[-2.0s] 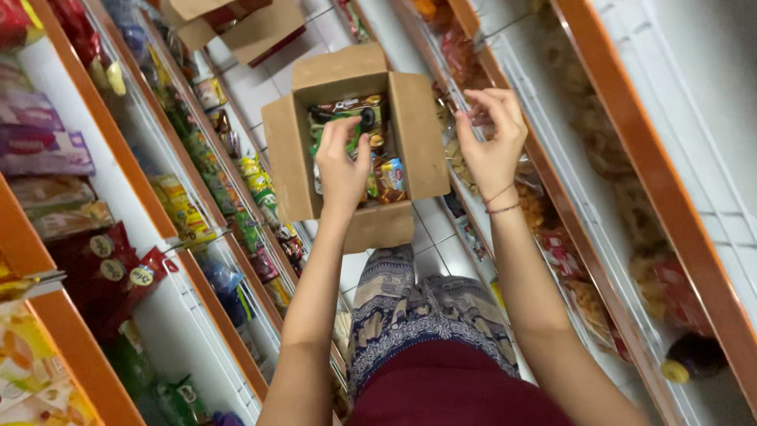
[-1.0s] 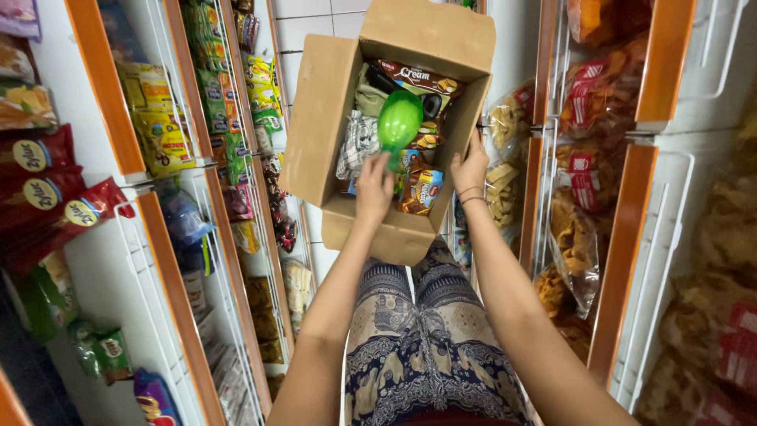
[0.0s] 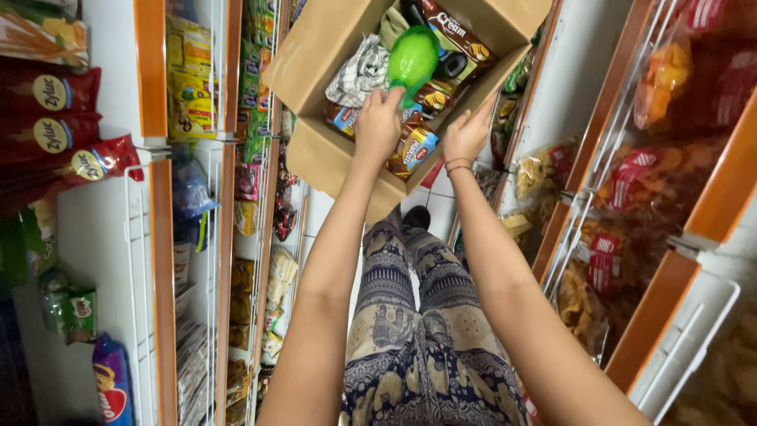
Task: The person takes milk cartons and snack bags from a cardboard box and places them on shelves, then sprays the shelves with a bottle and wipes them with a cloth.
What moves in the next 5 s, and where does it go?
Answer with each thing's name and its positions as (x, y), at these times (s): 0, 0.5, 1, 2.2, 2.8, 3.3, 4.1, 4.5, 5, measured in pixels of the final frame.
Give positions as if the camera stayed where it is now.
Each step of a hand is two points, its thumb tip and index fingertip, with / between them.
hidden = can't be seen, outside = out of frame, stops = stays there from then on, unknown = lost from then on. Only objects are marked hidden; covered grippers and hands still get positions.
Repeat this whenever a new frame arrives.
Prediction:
open cardboard box of snacks: (408, 80) (400, 50) (392, 45) stops
green spray bottle: (412, 66) (370, 84) (356, 107) (341, 89) (379, 153) stops
black and white checkered cloth: (358, 75) (358, 75) (362, 66) (499, 35) (434, 65) (400, 121) (401, 113) (414, 171) (414, 171)
olive green cloth: (394, 26) (394, 26) (394, 26) (394, 26) (394, 26) (394, 26) (390, 10) (359, 20) (328, 116)
left hand: (396, 109)/(402, 90) (370, 113)/(372, 96) (354, 144)/(360, 126) (355, 110)/(349, 108) (402, 95)/(359, 40) (377, 128)/(370, 103) (405, 121)/(368, 88) (378, 37)/(335, 20) (334, 106)/(310, 103)
right hand: (468, 112)/(501, 90) (461, 97)/(497, 67) (373, 93)/(367, 43) (531, 33)/(566, 27) (463, 14)/(440, 15) (432, 23)/outside (403, 8)/(408, 2) (393, 33)/(399, 18) outside

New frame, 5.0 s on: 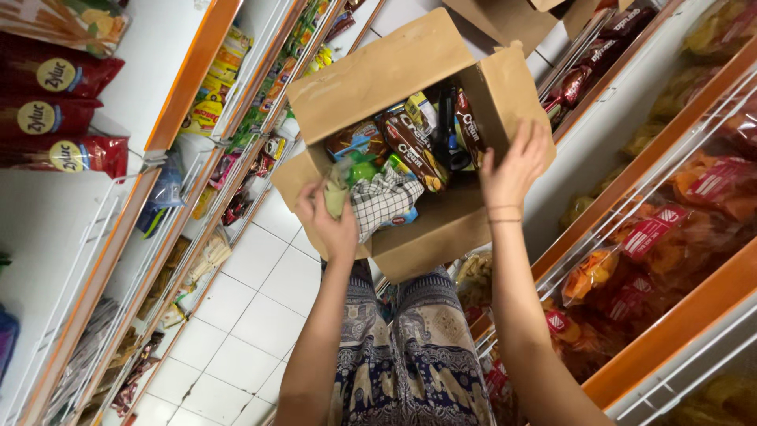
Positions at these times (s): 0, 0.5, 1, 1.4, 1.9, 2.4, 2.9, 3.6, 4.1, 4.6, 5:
open cardboard box of snacks: (412, 151) (402, 155) (391, 179) (349, 214) (287, 280) (248, 329) (262, 310) (346, 197) (364, 183) stops
olive green cloth: (336, 193) (326, 184) (300, 199) (254, 249) (200, 323) (191, 388) (211, 379) (283, 242) (297, 217) (336, 211) (359, 193)
left hand: (346, 191)/(325, 179) (342, 196)/(315, 186) (308, 215)/(298, 203) (261, 274)/(246, 262) (202, 351)/(187, 339) (194, 412)/(175, 405) (213, 401)/(194, 394) (286, 258)/(270, 250) (302, 232)/(288, 225) (340, 249)/(308, 218) (304, 213)/(276, 184)
right hand: (489, 152)/(521, 120) (492, 132)/(499, 135) (482, 167)/(486, 167) (441, 196)/(447, 197) (369, 263)/(381, 267) (314, 300)/(323, 297) (322, 263)/(332, 261) (419, 165)/(428, 165) (437, 155)/(447, 146) (337, 213)/(330, 202) (359, 179)/(359, 173)

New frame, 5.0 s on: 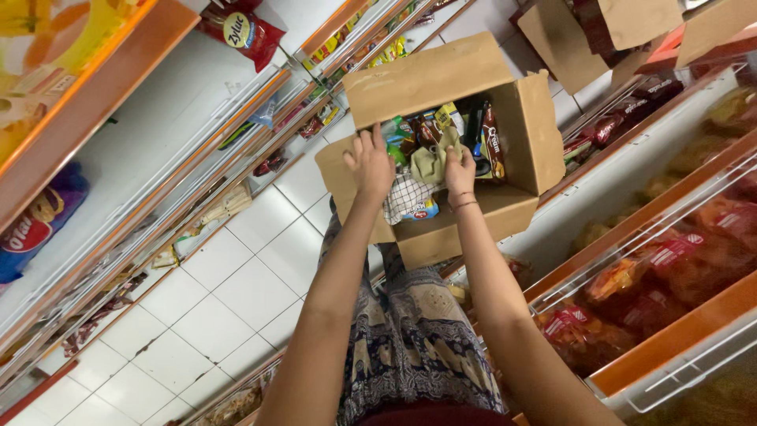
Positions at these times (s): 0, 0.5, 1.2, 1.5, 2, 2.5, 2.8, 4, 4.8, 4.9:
green spray bottle: (394, 147) (387, 153) (326, 255) (182, 348) (42, 400) outside outside (101, 343) (247, 223) (274, 208)
olive green cloth: (434, 159) (415, 135) (403, 149) stops
left hand: (392, 158)/(377, 124) (388, 176)/(379, 169) (310, 361)/(205, 295) outside outside outside outside outside (204, 207)/(168, 181) (249, 184)/(210, 148)
right hand: (449, 141)/(447, 137) (408, 171)/(421, 124) (343, 308)/(299, 239) (210, 397)/(140, 336) outside/(1, 392) outside outside (101, 371)/(94, 313) (233, 257)/(246, 187) (255, 244)/(275, 170)

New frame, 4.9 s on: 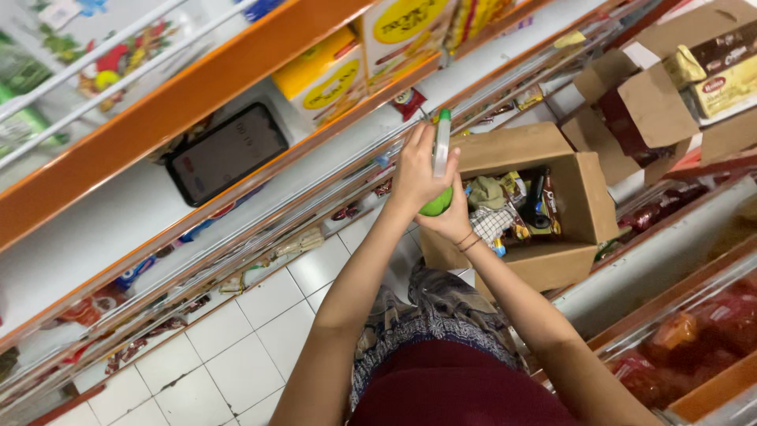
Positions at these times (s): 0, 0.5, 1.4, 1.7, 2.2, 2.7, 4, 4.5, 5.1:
green spray bottle: (436, 187) (499, 193) (471, 199) (476, 204) (468, 220) stops
olive green cloth: (485, 192) (498, 191) (524, 189) (564, 179) (428, 163) (369, 118) (280, 159) (378, 104) (224, 199)
left hand: (457, 150)/(438, 128) (531, 180)/(523, 170) (490, 202)/(486, 189) (487, 215)/(496, 175) (433, 191)/(408, 163) (376, 138)/(384, 114) (338, 163)/(308, 149) (411, 121)/(402, 92) (256, 206)/(248, 191)
right hand: (415, 213)/(441, 164) (489, 210)/(539, 182) (529, 200)/(530, 201) (566, 201)/(570, 195) (507, 200)/(493, 171) (464, 154)/(454, 132) (420, 114)/(406, 87) (434, 116)/(422, 89) (360, 147)/(346, 134)

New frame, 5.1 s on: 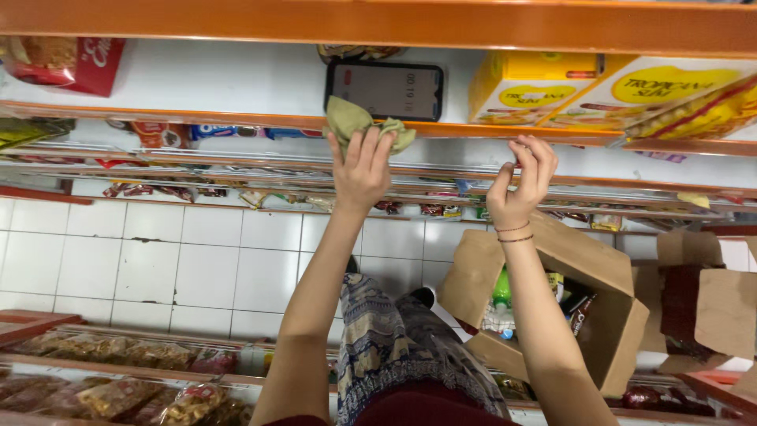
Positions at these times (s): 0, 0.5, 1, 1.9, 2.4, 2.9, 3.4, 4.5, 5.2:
olive green cloth: (364, 125) (255, 129) (318, 130) (166, 120) (143, 126) (17, 113) outside (57, 104) (149, 105)
left hand: (382, 149)/(388, 133) (271, 143)/(263, 121) (324, 144)/(333, 128) (187, 134)/(166, 111) (179, 133)/(133, 114) (61, 116)/(24, 107) outside (64, 107)/(57, 97) (166, 122)/(154, 106)
right hand: (509, 164)/(512, 145) (438, 151)/(433, 132) (374, 142)/(365, 124) (189, 130)/(154, 112) (160, 132)/(129, 103) (167, 124)/(133, 103) (166, 123)/(133, 103) (164, 125)/(133, 106) (173, 125)/(150, 102)

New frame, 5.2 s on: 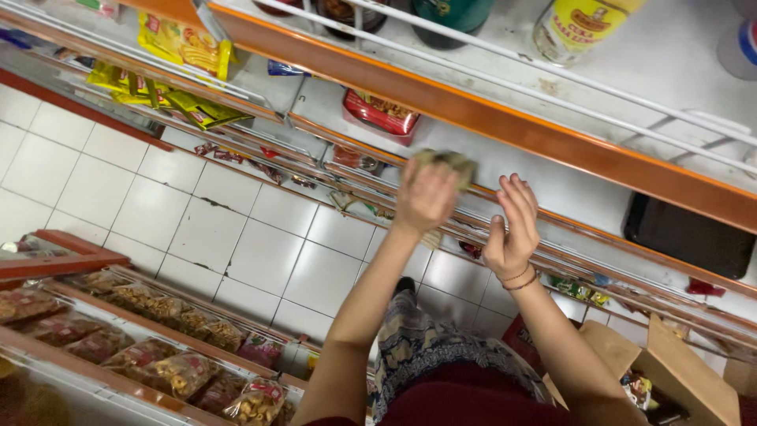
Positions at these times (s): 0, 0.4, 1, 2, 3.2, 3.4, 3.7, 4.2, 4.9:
black and white checkered cloth: hidden (630, 420) (630, 420) (630, 420) (630, 420) (630, 420) (630, 420) (637, 414) outside
olive green cloth: (445, 167) (476, 181) (413, 163) (489, 205) outside outside outside outside outside
left hand: (454, 187)/(453, 171) (509, 197)/(505, 182) (432, 183)/(443, 173) (498, 222)/(511, 214) outside outside outside/(756, 416) (633, 425)/(643, 417) outside
right hand: (500, 213)/(499, 190) (575, 227)/(582, 210) (603, 246)/(614, 232) (654, 286)/(674, 273) outside outside outside outside outside

